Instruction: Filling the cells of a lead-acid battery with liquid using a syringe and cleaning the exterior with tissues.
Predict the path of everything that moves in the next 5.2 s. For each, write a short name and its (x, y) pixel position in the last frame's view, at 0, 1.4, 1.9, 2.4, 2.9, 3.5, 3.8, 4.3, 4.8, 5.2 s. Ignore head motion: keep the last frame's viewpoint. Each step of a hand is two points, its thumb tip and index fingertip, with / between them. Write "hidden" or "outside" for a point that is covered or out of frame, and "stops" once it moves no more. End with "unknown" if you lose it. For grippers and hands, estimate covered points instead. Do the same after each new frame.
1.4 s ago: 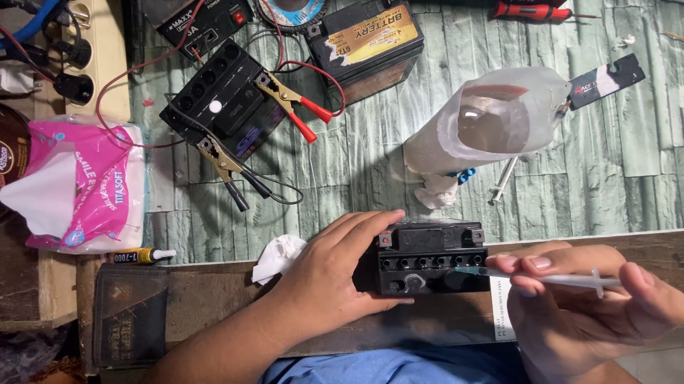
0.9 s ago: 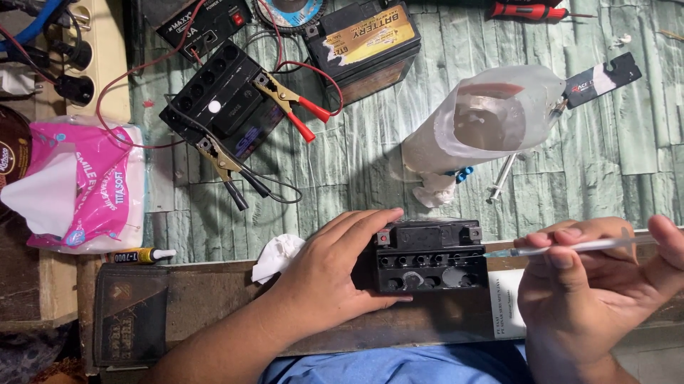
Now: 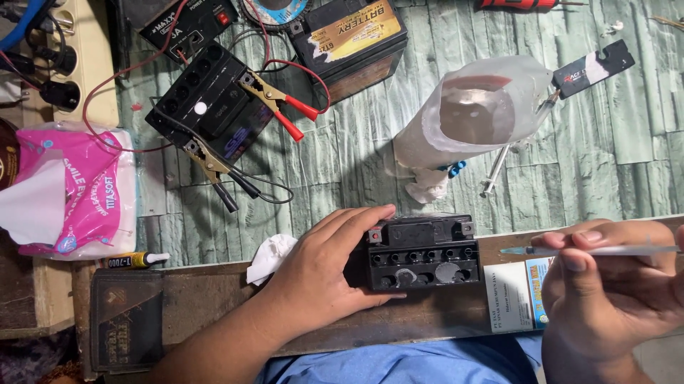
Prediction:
thin syringe with teal needle hub: (593, 251) (493, 254) (508, 262) (511, 263) (510, 263) (513, 260) (514, 260) (518, 261) (521, 255) (525, 255)
left hand: (405, 296)/(392, 208) (471, 274)/(487, 252) (482, 262)/(499, 254) (484, 264)/(495, 260) (480, 265)/(490, 263) (477, 264)/(489, 264) (477, 263)/(489, 262) (476, 264)/(485, 264) stops
right hand: (576, 244)/(675, 257) (506, 270)/(529, 260) (524, 266)/(538, 256) (525, 271)/(559, 260) (531, 269)/(578, 263) (553, 265)/(598, 264) (561, 262)/(607, 267) (577, 255)/(634, 275) (601, 250)/(657, 252) (611, 245)/(679, 254)

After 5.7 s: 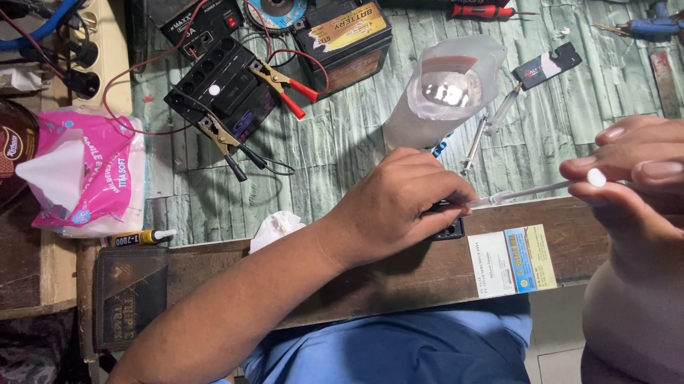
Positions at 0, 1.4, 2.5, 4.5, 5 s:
thin syringe with teal needle hub: (502, 197) (504, 197) (502, 195) hidden (575, 47)
left hand: (462, 211)/(466, 205) (462, 209)/(465, 206) (462, 209)/(466, 204) (467, 210)/(427, 203) (466, 211)/(425, 210)
right hand: (589, 175)/(611, 183) (600, 180)/(600, 191) (558, 206)/(625, 154) unknown

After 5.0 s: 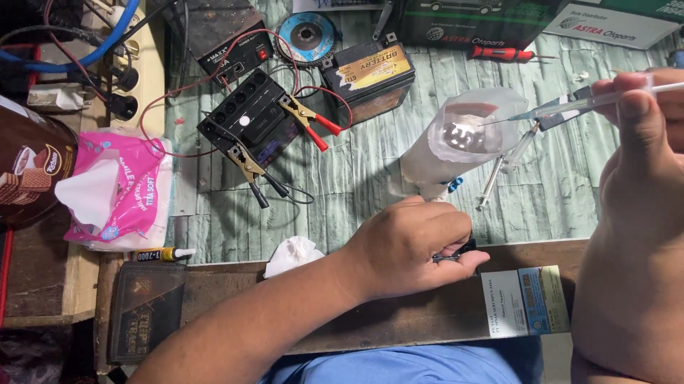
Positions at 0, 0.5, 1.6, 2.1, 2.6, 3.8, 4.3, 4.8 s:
thin syringe with teal needle hub: (593, 101) (591, 98) (589, 97) (594, 101) (629, 182) (492, 242) (496, 244) (498, 241)
left hand: (481, 255)/(440, 252) (481, 254)/(441, 253) (481, 252)/(440, 254) (480, 253)/(440, 254) (405, 190)/(409, 218) (479, 248)/(487, 233) stops
right hand: (638, 96)/(626, 80) (632, 92)/(622, 82) (627, 90)/(640, 74) (643, 89)/(632, 86) (674, 243)/(680, 191) (511, 247)/(527, 231) (506, 243)/(520, 227) (514, 241)/(522, 227)

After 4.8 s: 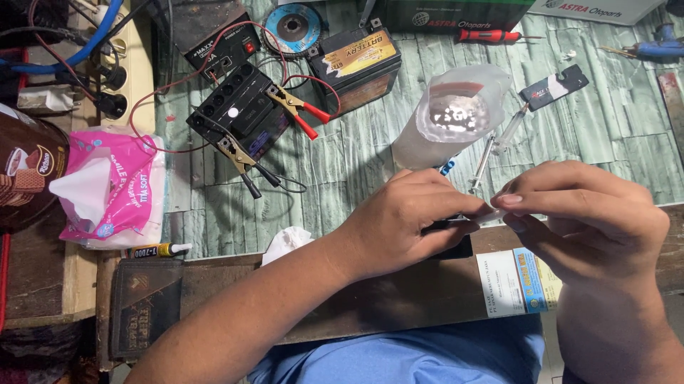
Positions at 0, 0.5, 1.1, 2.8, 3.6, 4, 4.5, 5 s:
thin syringe with teal needle hub: (487, 217) (493, 218) (503, 217) (613, 91) (569, 72) (559, 75) (539, 82) (530, 85)
left hand: (468, 229)/(481, 209) (469, 226)/(483, 217) (469, 228)/(482, 219) (477, 234)/(443, 144) (483, 233)/(463, 204) (483, 230)/(462, 204) (493, 243)/(470, 211) (514, 282)/(487, 268)
right hand: (503, 215)/(510, 200) (513, 214)/(535, 203) (553, 209)/(588, 202) outside/(680, 41) (572, 54)/outside (578, 60)/(632, 69) (556, 59)/(593, 76) (556, 64)/(600, 71)

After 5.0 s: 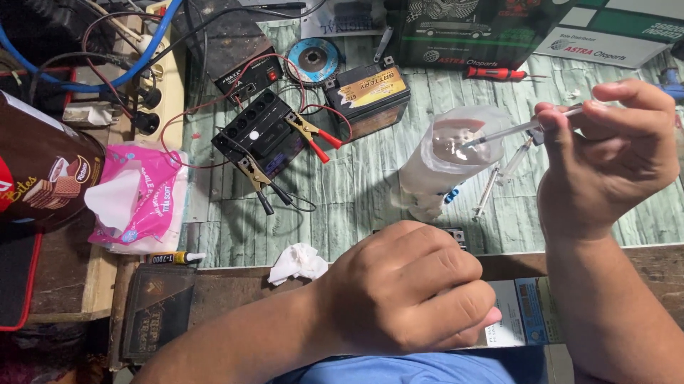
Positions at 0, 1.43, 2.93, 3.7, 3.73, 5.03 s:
thin syringe with teal needle hub: (526, 126) (606, 150) (517, 220) stops
crumpled white tissue: (297, 263) (308, 265) (387, 271) (401, 259) (402, 257) (455, 244)
small crumpled white tissue: (425, 208) (425, 208) (425, 208) (425, 208) (425, 208) (485, 254)
left hand: (496, 308)/(474, 294) (307, 275)/(319, 251) (374, 288)/(379, 280) (399, 283)/(397, 255) (402, 285)/(404, 256) (464, 267)/(465, 267)
right hand: (548, 109)/(588, 118) (635, 202)/(642, 169) (470, 257)/(458, 245) (416, 282)/(405, 260) (416, 285)/(405, 261) (497, 278)/(511, 265)

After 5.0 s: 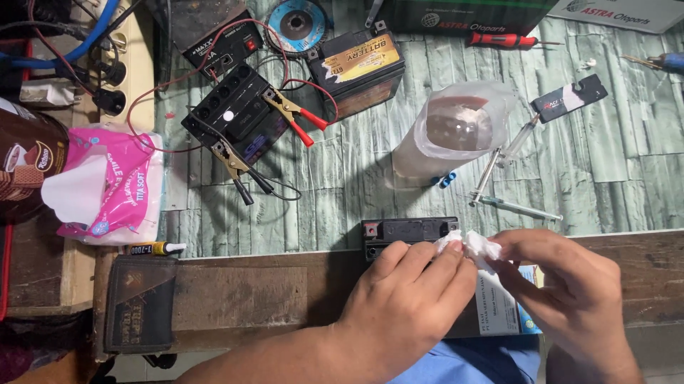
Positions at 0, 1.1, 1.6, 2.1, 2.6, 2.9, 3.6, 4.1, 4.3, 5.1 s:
crumpled white tissue: (450, 243) (383, 268) (382, 265) (385, 239) (379, 250) (384, 252) (389, 253) (372, 251) (378, 253) (415, 253)
small crumpled white tissue: (483, 249) (447, 238) (449, 241) (449, 241) (452, 228) stops
left hand: (460, 266)/(461, 264) (358, 255)/(380, 248) (371, 279)/(378, 262) (385, 255)/(398, 247) (371, 253)/(385, 220) (368, 288)/(350, 216) (389, 277)/(374, 206) (387, 278)/(371, 207) (390, 280)/(374, 209) (394, 285)/(375, 208)
right hand: (495, 271)/(511, 260) (472, 267)/(453, 250) (463, 283)/(453, 258) (450, 275)/(449, 253) (412, 285)/(395, 255) (405, 275)/(393, 256) (403, 265)/(399, 256) (382, 262)/(379, 256) (387, 268)/(386, 260) (429, 260)/(429, 251)

